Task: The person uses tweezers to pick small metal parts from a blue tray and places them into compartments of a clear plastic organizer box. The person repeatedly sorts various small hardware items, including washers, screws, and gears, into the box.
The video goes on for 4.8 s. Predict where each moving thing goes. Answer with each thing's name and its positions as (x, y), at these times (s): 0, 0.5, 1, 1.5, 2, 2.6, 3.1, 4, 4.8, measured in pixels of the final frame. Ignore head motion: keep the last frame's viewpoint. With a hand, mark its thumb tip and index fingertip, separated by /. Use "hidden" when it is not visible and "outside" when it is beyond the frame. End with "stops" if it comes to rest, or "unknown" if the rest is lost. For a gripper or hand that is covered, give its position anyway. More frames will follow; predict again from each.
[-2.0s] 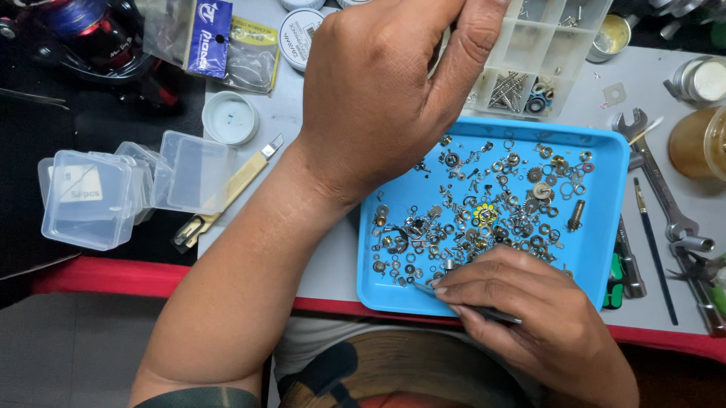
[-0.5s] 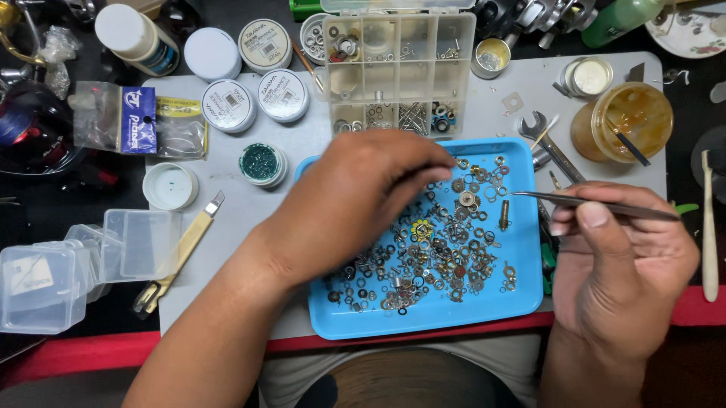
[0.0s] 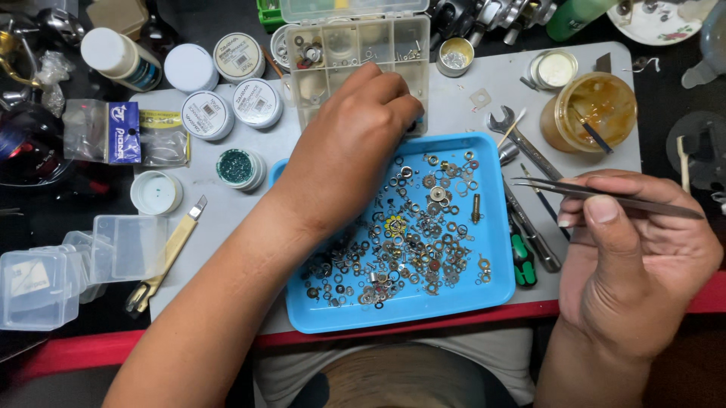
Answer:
metal tweezers: (607, 197) (567, 202) (489, 173) (509, 165) (475, 53) (483, 80) (473, 95) (512, 52) (518, 45)
small brass bushing: hidden hidden hidden (445, 159) (394, 88) (420, 117) (417, 130) hidden hidden
left hand: (405, 130)/(397, 133) (405, 99)/(384, 103) (297, 53)/(303, 40) (305, 66)/(311, 57) (297, 67)/(297, 62) (284, 65)/(287, 54) (377, 131)/(382, 83) (318, 80)/(312, 80) (366, 83)/(360, 81)
right hand: (595, 196)/(602, 184) (554, 194)/(566, 179) (464, 173)/(462, 166) (483, 167)/(487, 160) (448, 68)/(454, 50) (482, 85)/(473, 79) (471, 97)/(462, 91) (503, 55)/(504, 47) (509, 47)/(502, 39)

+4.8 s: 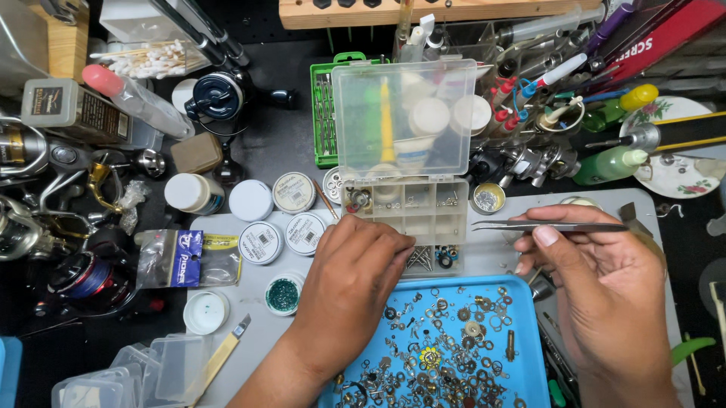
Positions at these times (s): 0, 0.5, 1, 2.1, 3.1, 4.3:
metal tweezers: (550, 227) (537, 278) (492, 316) (514, 311) (478, 261) (539, 278)
small brass bushing: hidden hidden hidden (474, 317) (425, 246) (418, 250)
left hand: (411, 252)/(406, 248) (392, 264)/(395, 241) (398, 275)/(391, 270) stops
right hand: (541, 228)/(535, 216) (525, 270)/(517, 263) (473, 330)/(465, 319) (510, 323)/(491, 314) (465, 258)/(460, 249) (504, 282)/(505, 282)

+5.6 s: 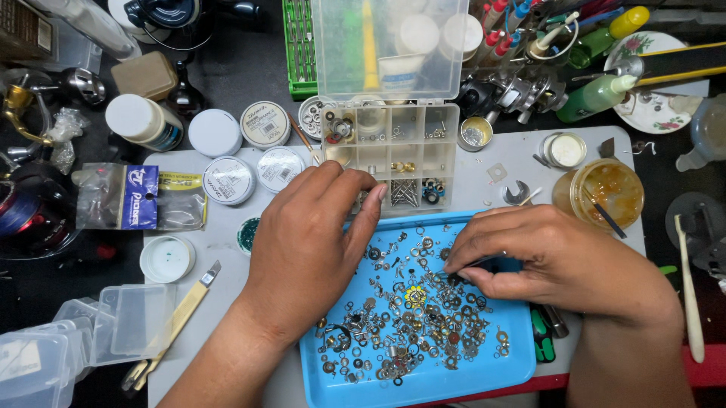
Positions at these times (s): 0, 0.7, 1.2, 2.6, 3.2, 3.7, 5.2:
metal tweezers: (474, 264) (464, 189) (475, 239) (494, 167) (474, 229) (451, 240) (403, 244)
left hand: (381, 191)/(369, 194) (386, 194)/(372, 197) (382, 194)/(368, 197) (391, 204)/(377, 206) (386, 198)/(372, 198) (377, 193)/(365, 193) (315, 160)/(311, 163)
right hand: (463, 282)/(451, 273) (451, 193)/(440, 181) (456, 249)/(446, 242) (475, 164)/(478, 157) (462, 238)/(448, 224) (440, 255)/(432, 243) (404, 258)/(387, 244)

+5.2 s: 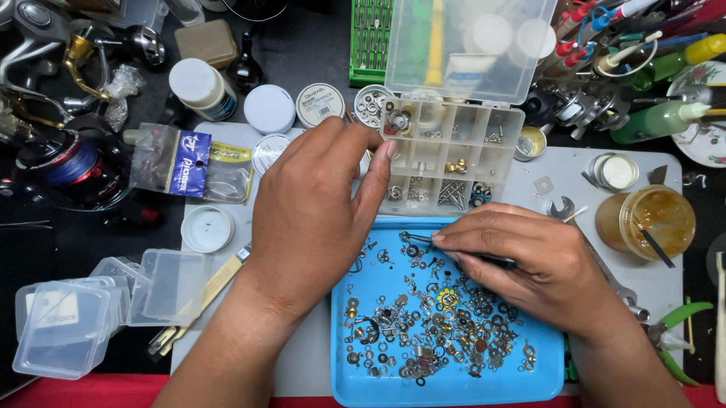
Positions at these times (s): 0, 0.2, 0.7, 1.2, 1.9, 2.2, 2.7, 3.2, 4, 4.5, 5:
metal tweezers: (456, 247) (478, 244) (546, 185) (507, 242) (343, 300) (311, 377) (317, 382) (325, 376) (445, 189) (553, 228) (561, 230)
left hand: (387, 150)/(380, 153) (392, 153)/(384, 153) (446, 228)/(453, 158) (476, 262)/(475, 239) (374, 325)/(382, 317) (332, 367)/(349, 343) (336, 375)/(342, 357) (346, 373)/(352, 357) (460, 202)/(471, 189) (551, 235)/(550, 212) (530, 266)/(516, 243)
right hand: (456, 261)/(440, 245) (465, 261)/(453, 245) (526, 179)/(528, 170) (505, 259)/(513, 224) (580, 187)/(588, 165) (564, 192)/(576, 172) (553, 196)/(560, 176) (545, 198)/(550, 180) (585, 187)/(588, 167) (555, 268)/(559, 183) (543, 234)/(533, 215)

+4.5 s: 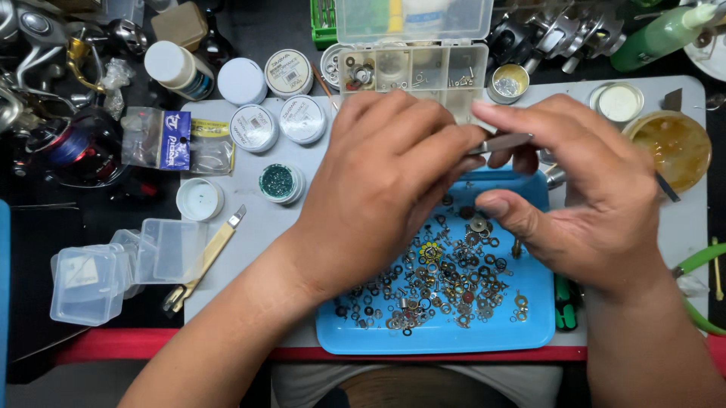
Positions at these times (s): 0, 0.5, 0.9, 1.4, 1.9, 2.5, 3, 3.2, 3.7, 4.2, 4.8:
metal tweezers: (479, 148) (508, 157) (454, 233) (440, 241) (506, 116) (453, 251) (451, 259) (449, 257) (511, 155) (509, 129) (438, 256)
small brass sleeve: hidden hidden hidden hidden hidden hidden hidden (409, 274) (415, 175) (405, 105) (405, 105)
left hand: (473, 155)/(478, 133) (462, 192)/(453, 172) (355, 107)/(363, 115) (353, 117)/(358, 123) (362, 117)/(363, 123) (356, 118)/(357, 124) (358, 120)/(356, 128) (358, 120)/(356, 131) (358, 119)/(354, 131) (363, 122)/(358, 129) (363, 122)/(359, 134)
right hand: (486, 190)/(494, 104) (489, 163)/(482, 146) (447, 249)/(431, 230) (430, 256)/(425, 252) (470, 114)/(481, 105) (445, 269)/(425, 254) (443, 282)/(430, 272) (441, 283)/(430, 271) (471, 186)/(469, 174) (472, 119)/(477, 113) (433, 278)/(409, 265)

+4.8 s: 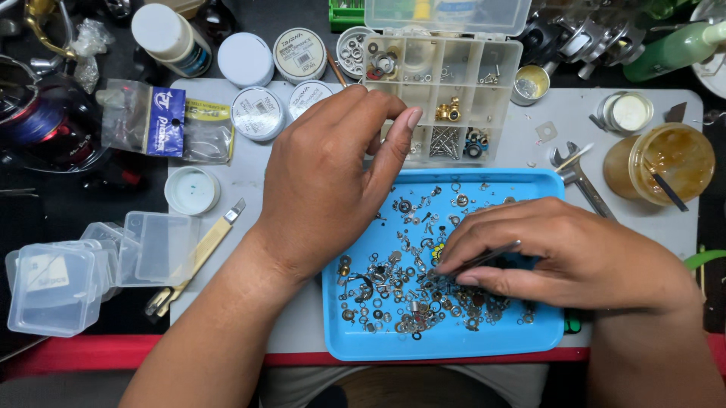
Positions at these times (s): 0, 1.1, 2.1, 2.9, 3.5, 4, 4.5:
metal tweezers: (474, 262) (446, 284) (524, 127) (549, 143) (456, 257) (468, 223) (557, 130)
small dark metal part: hidden hidden hidden hidden hidden (410, 253) (479, 158)
left hand: (410, 116)/(400, 128) (414, 121)/(403, 128) (395, 111)/(387, 105) (344, 70)/(355, 78) (348, 77)/(352, 87) (356, 86)/(363, 95) (434, 161)/(416, 136)
right hand: (469, 285)/(441, 271) (442, 306)/(423, 297) (496, 126)/(500, 114) (523, 157)/(530, 131) (442, 276)/(429, 262) (448, 249)/(441, 238) (538, 139)/(539, 126)

